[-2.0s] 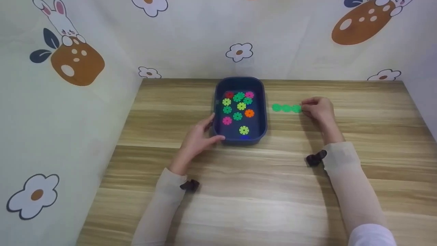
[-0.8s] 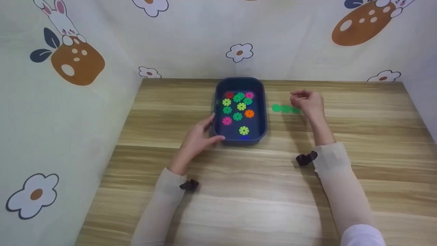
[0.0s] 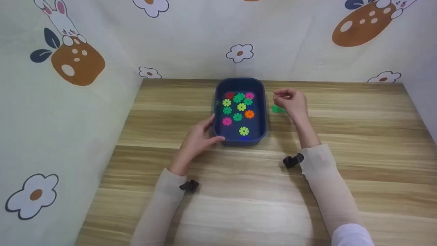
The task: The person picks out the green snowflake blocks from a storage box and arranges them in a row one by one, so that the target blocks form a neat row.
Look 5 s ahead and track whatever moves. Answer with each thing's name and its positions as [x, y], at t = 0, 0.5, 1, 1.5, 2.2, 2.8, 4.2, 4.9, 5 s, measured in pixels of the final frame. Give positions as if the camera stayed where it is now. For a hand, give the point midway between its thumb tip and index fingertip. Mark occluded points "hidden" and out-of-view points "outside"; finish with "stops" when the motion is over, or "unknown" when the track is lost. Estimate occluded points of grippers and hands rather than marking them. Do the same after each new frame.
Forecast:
green snowflake block: [238, 117] [238, 117] [238, 117] [238, 117] [233, 120] [233, 120] [231, 111] [240, 100] [242, 99]
right hand: [272, 98] [253, 100] [237, 104] [231, 112] [230, 121] [232, 121] [230, 109] [240, 99] [243, 97]

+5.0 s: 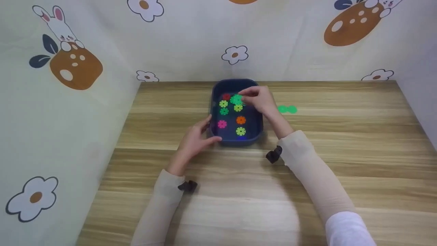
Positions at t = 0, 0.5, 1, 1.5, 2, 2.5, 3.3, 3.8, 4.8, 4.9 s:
green snowflake block: [238, 99] [253, 95] [271, 93] [289, 96] [299, 101] [303, 106] [303, 110] stops
right hand: [239, 98] [253, 93] [273, 93] [290, 96] [300, 101] [303, 106] [306, 106] [303, 101] [275, 95] [271, 94]

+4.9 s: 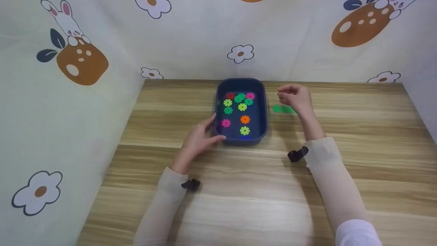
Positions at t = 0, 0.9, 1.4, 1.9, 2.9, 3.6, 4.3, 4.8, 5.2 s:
green snowflake block: [228, 110] [228, 110] [228, 110] [227, 111] [220, 133] [223, 133] [224, 122] [232, 114] [241, 105]
right hand: [276, 94] [235, 102] [230, 105] [226, 112] [220, 133] [222, 134] [222, 121] [231, 113] [242, 103]

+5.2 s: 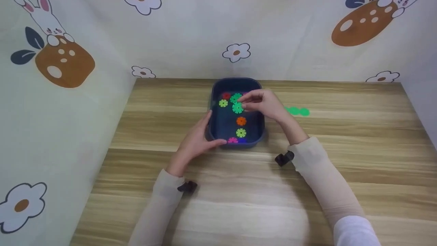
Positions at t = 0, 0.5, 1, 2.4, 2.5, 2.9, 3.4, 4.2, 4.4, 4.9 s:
green snowflake block: [238, 108] [253, 99] [269, 95] [314, 104] [316, 105] [316, 110] [315, 112] stops
right hand: [238, 105] [254, 97] [270, 94] [315, 103] [317, 105] [317, 110] [316, 111] [316, 105] [313, 102] [303, 98]

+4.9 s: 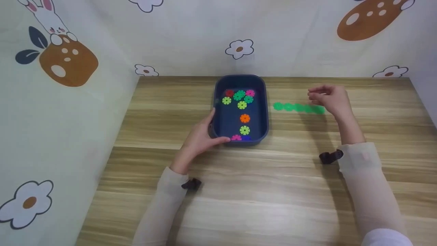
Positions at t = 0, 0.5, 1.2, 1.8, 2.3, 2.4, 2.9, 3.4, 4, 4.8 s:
green snowflake block: [241, 94] [241, 94] [241, 94] [241, 94] [241, 94] [238, 96] [231, 108] [228, 114] [225, 113] [228, 107]
right hand: [307, 95] [290, 94] [258, 93] [235, 94] [234, 96] [233, 99] [229, 109] [228, 115] [226, 112] [227, 104]

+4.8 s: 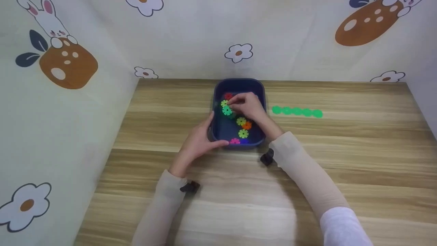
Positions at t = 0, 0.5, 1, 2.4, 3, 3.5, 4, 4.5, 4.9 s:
green snowflake block: [227, 110] [236, 104] [259, 98] [326, 106] [329, 113] stops
right hand: [226, 107] [235, 101] [259, 95] [326, 104] [328, 111] [330, 108] [324, 102] [304, 100] [285, 97]

